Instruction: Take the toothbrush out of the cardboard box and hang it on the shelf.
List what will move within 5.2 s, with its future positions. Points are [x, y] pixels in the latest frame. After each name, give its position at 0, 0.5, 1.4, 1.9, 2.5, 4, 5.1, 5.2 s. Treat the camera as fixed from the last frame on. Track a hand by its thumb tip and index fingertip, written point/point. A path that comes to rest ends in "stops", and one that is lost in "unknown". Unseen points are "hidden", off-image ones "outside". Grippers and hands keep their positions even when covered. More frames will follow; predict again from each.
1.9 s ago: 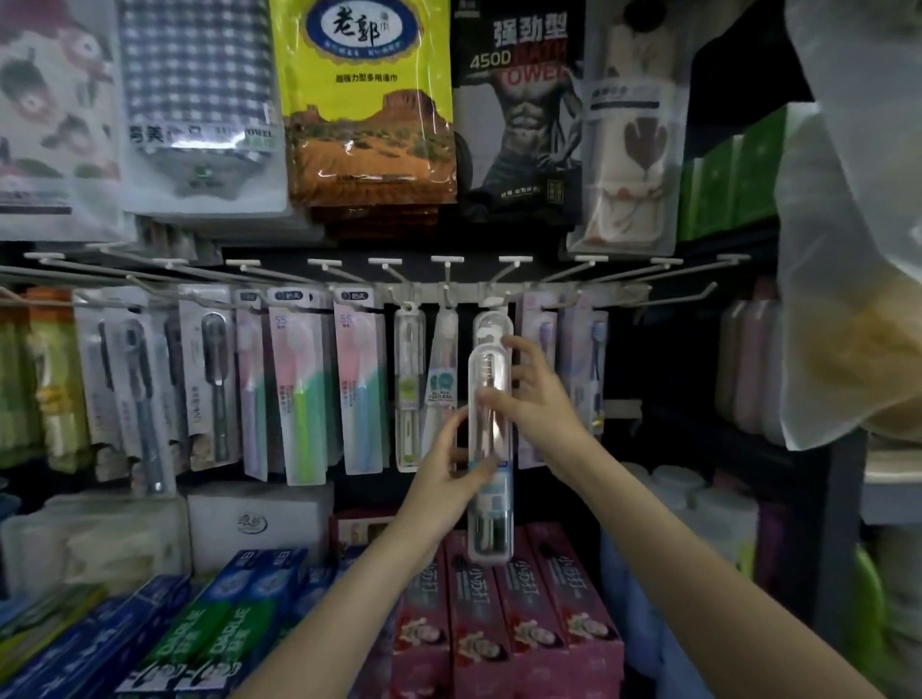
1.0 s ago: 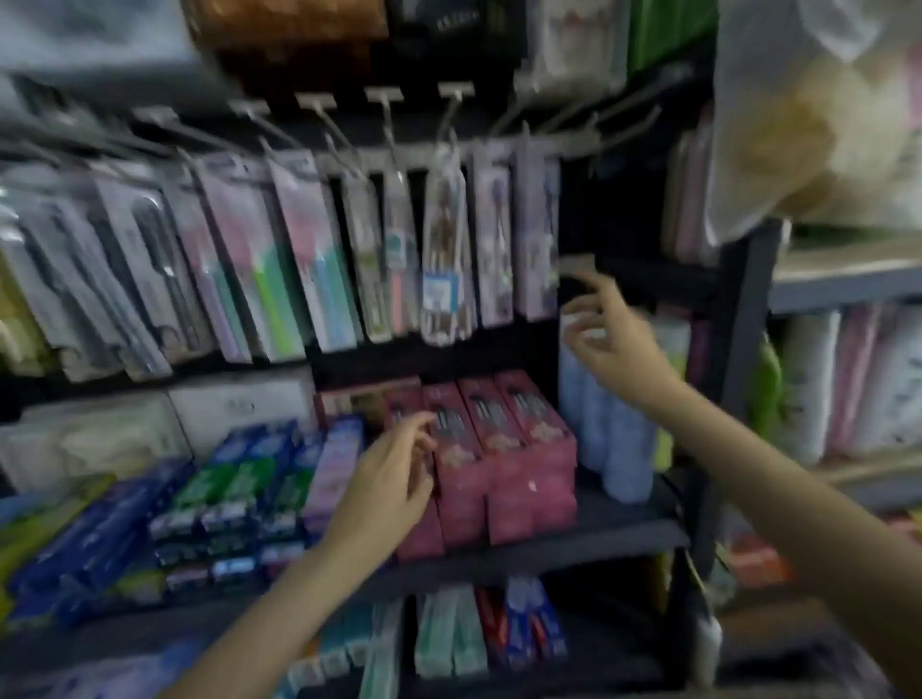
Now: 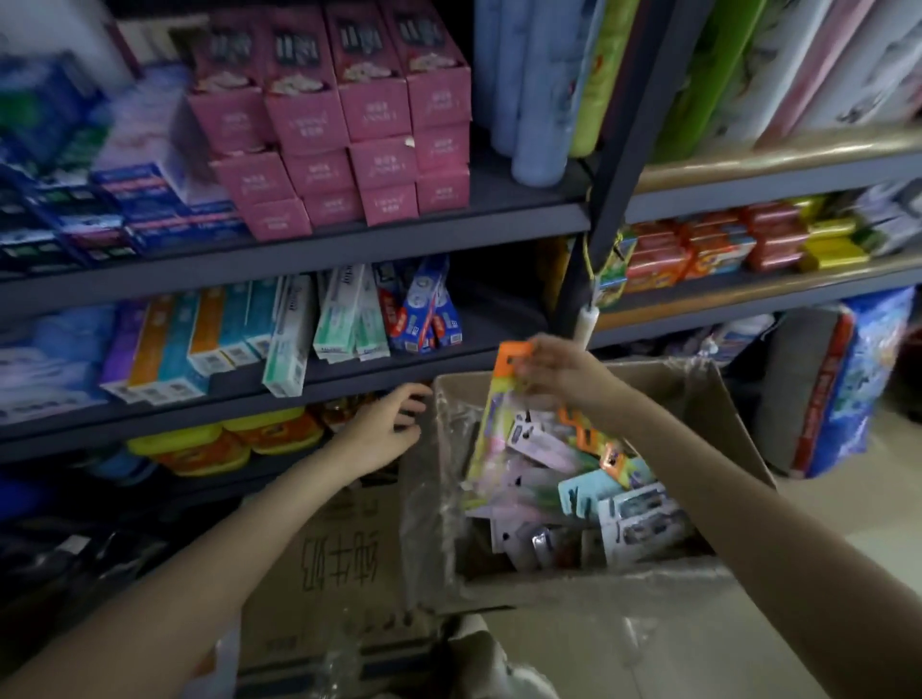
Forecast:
pink kids' toothbrush in yellow pack: [494, 425] [466, 317] [502, 406] [410, 364] outside hidden hidden hidden
blue kids' toothbrush in yellow pack: hidden hidden hidden [538, 392] outside outside outside outside
left hand: [423, 425]/[436, 391] [461, 340]/[476, 352] [496, 423]/[502, 416] [412, 381]/[420, 372] outside outside outside outside
right hand: [518, 374]/[518, 370] [530, 254]/[536, 239] [624, 469]/[636, 448] [521, 364]/[534, 345] outside outside outside outside

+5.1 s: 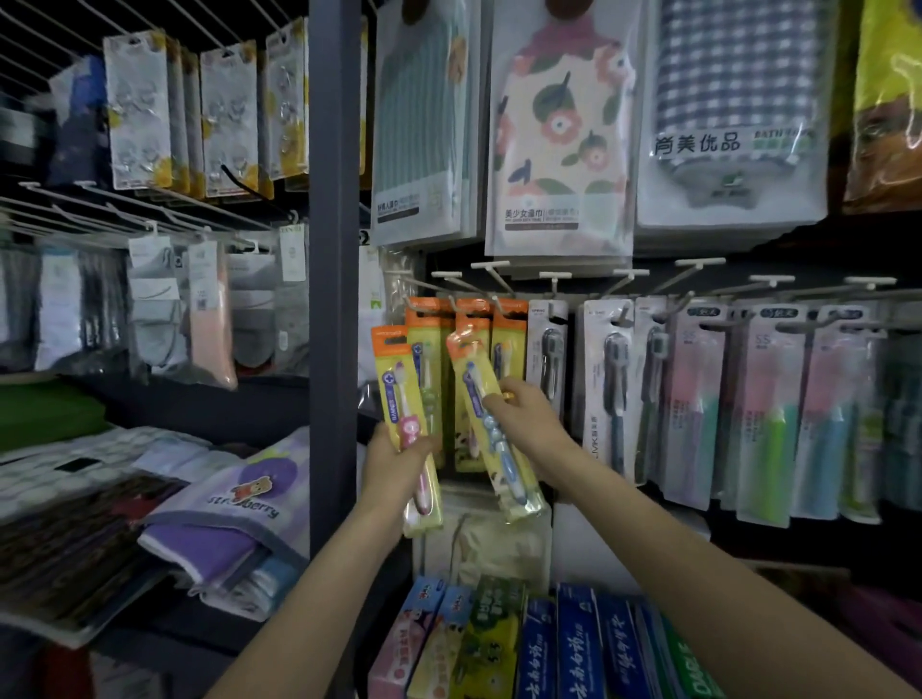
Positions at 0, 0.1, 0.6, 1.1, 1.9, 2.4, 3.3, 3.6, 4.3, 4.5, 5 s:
pink kids' toothbrush in yellow pack: [408, 429] [400, 441] [411, 449] [456, 415] [460, 391] [472, 379] stops
blue kids' toothbrush in yellow pack: [494, 425] [494, 412] [471, 393] hidden hidden hidden hidden hidden hidden hidden hidden
left hand: [432, 432]/[421, 418] [424, 442]/[419, 432] [429, 458]/[427, 436] [452, 450]/[438, 433] [417, 479]/[426, 464] [624, 683]/[660, 683] outside outside outside outside outside
right hand: [485, 396]/[485, 409] [480, 383]/[475, 384] [475, 366]/[481, 372] [463, 376]/[464, 376] [470, 353]/[473, 371] [903, 693]/[890, 694] unknown

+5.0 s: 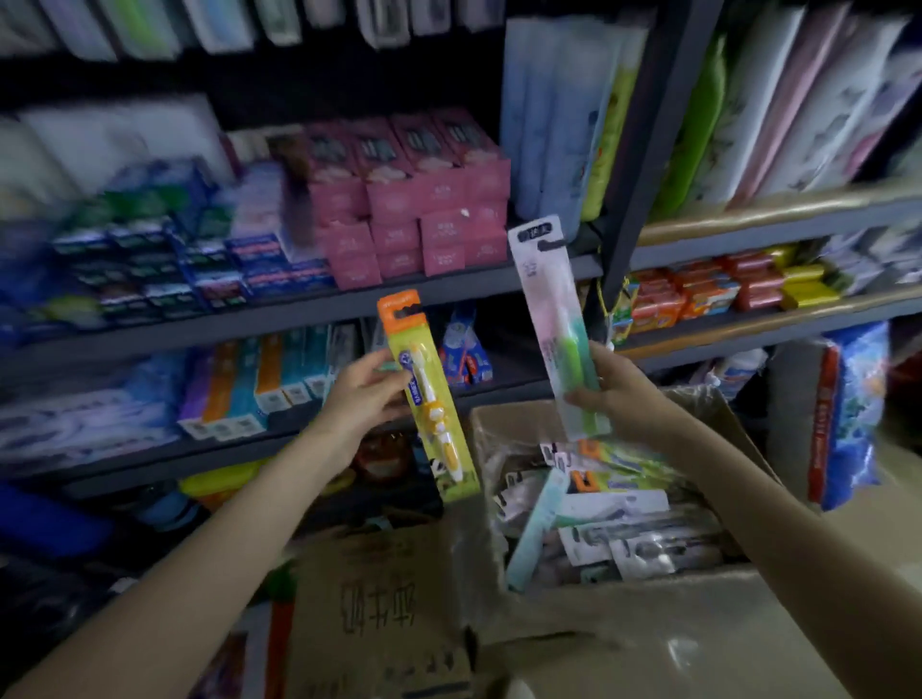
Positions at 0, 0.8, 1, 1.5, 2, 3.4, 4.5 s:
orange kids' toothbrush in yellow pack: [429, 396] [140, 143] [80, 151] [62, 132] outside hidden hidden
green toothbrush in pink-white pack: [559, 329] outside outside outside outside stops
left hand: [411, 372]/[418, 357] [6, 27]/[11, 32] outside outside outside [342, 363]/[349, 354] [534, 405]/[522, 400]
right hand: [568, 400]/[556, 361] outside outside outside outside [502, 383]/[492, 379] [586, 414]/[601, 382]

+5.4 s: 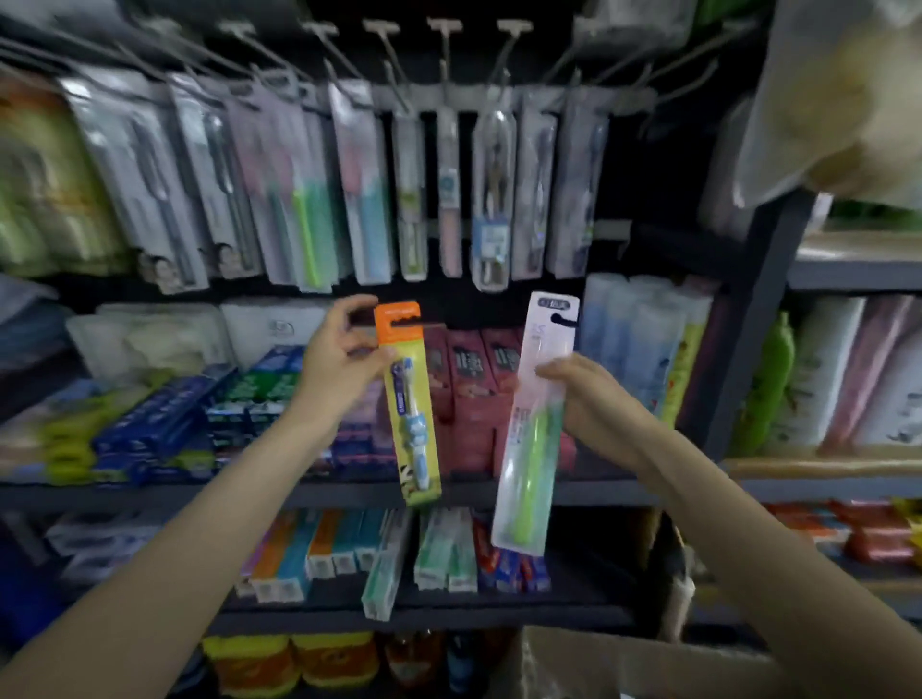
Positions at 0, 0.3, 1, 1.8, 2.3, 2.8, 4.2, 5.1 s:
blue kids' toothbrush in yellow pack: [409, 404] [316, 355] [205, 332] [216, 262] [44, 193] stops
green toothbrush in pink-white pack: [534, 424] [458, 320] [335, 210] [307, 207] stops
green toothbrush in pink-white pack: hidden hidden hidden hidden hidden hidden outside [544, 662]
left hand: [397, 348]/[382, 304] [277, 278]/[258, 235] [166, 257]/[147, 214] [64, 277]/[58, 253] outside outside outside outside/[543, 682]
right hand: [533, 372]/[521, 369] [423, 279]/[423, 255] [293, 157]/[311, 152] [159, 257]/[174, 247] outside/[8, 155] [18, 259]/[82, 262] outside outside

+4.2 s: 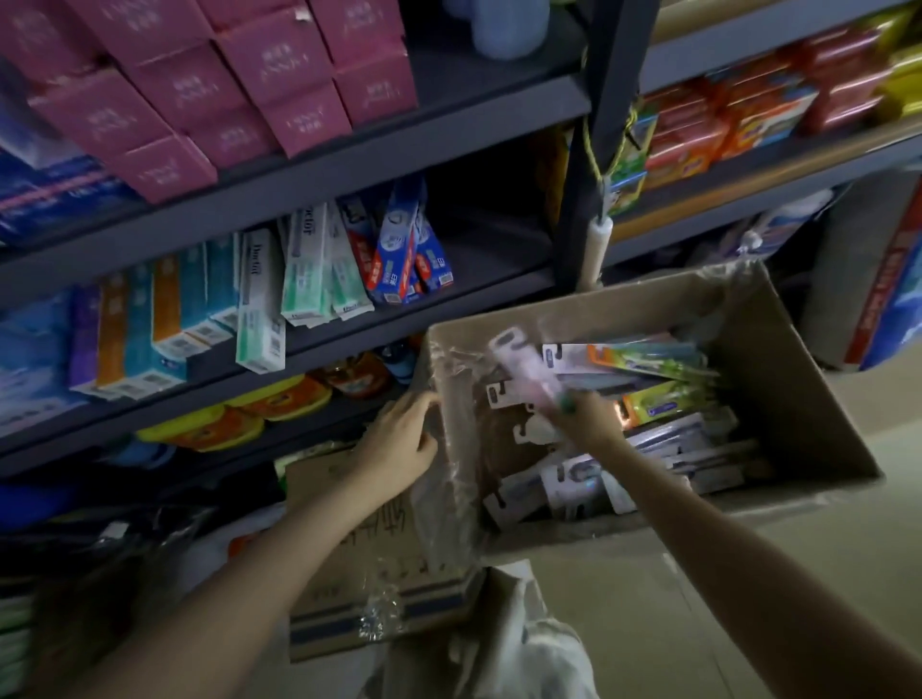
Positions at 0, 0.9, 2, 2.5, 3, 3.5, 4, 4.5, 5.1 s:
green toothbrush in pink-white pack: [536, 379] [449, 354] outside [264, 301] [252, 247] hidden hidden [314, 137] outside
brown toothbrush in white pack: hidden [597, 433] [32, 319] [264, 396] [278, 373] outside outside [304, 274] [231, 72]
gray toothbrush in white pack: hidden hidden [288, 297] [422, 367] [416, 425] hidden outside [559, 380] [477, 43]
toothbrush in white pack with barcode: hidden hidden [213, 469] [436, 397] [301, 452] hidden hidden [547, 427] [502, 481]
left hand: [435, 426]/[444, 390] [451, 402]/[445, 374] [68, 341]/[22, 261] [279, 417]/[263, 356] [297, 404]/[276, 340] outside unknown
right hand: [539, 405]/[552, 416] [590, 443]/[585, 435] [273, 249]/[288, 265] [428, 396]/[451, 358] [364, 348]/[371, 259] unknown

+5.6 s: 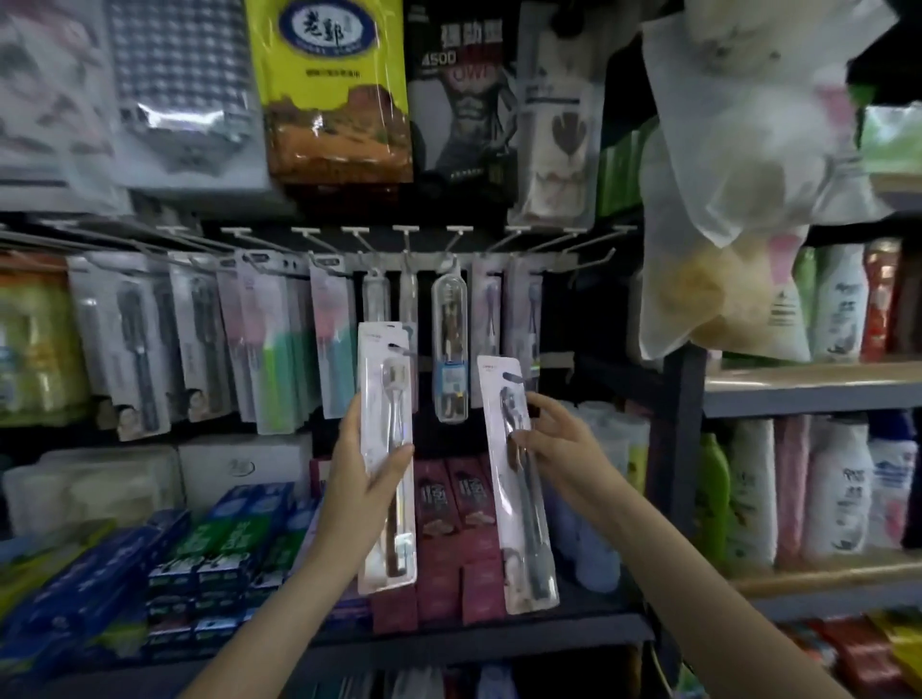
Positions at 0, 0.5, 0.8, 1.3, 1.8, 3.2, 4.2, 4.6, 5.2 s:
green toothbrush in pink-white pack: [372, 418] [377, 389] [299, 396] [67, 407] outside outside outside [29, 446] [277, 363]
brown toothbrush in white pack: [388, 464] [395, 422] [329, 437] [38, 446] outside outside outside stops
gray toothbrush in white pack: [517, 484] [495, 412] [481, 412] [326, 427] [188, 359] [129, 323] stops
left hand: [410, 440]/[361, 381] [405, 409]/[369, 348] [339, 431]/[293, 364] [124, 442]/[44, 378] outside [22, 426]/outside outside [27, 465]/[3, 400] [120, 448]/[131, 433]
right hand: [510, 439]/[507, 400] [497, 377]/[520, 381] [475, 379]/[480, 378] [315, 390]/[319, 374] [167, 320]/[179, 300] [13, 401]/[45, 399] [131, 343]/[163, 330] [24, 411]/[41, 406] [253, 332]/[265, 297]

